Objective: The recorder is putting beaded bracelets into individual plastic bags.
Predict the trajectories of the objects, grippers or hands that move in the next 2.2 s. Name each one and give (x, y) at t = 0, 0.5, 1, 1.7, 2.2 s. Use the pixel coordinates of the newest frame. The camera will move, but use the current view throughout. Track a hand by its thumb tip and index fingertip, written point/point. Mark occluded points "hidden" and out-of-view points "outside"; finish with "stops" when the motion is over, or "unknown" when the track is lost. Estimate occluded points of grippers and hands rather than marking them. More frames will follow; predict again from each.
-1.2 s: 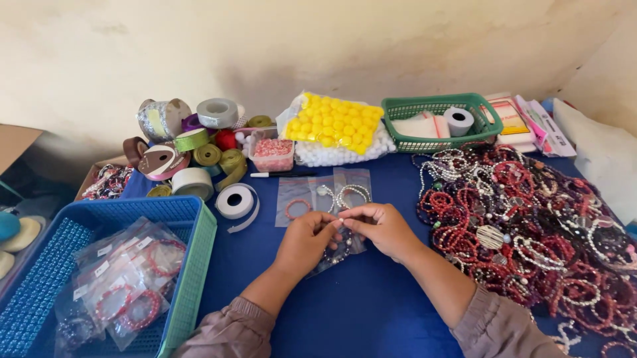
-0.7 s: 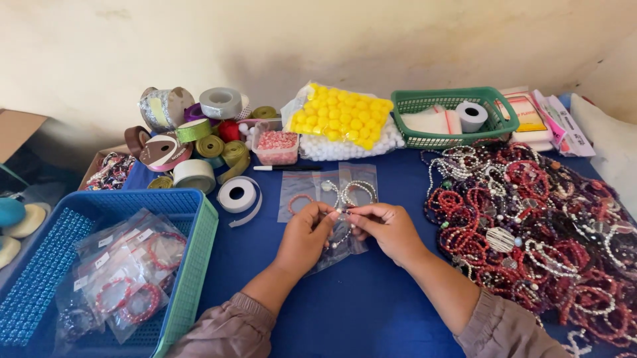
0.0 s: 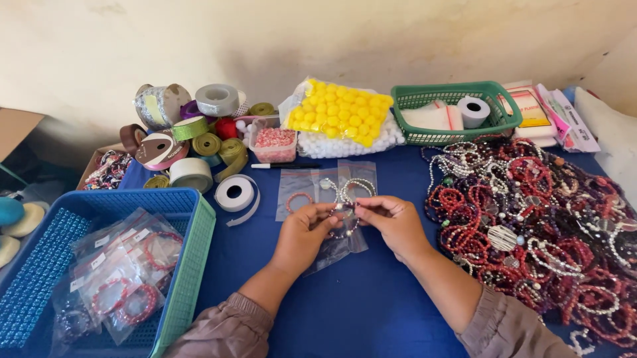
right hand: (360, 212)/(357, 202) (363, 208)/(359, 200) (347, 234)/(353, 190) (359, 209)/(355, 205) (363, 205)/(354, 206)

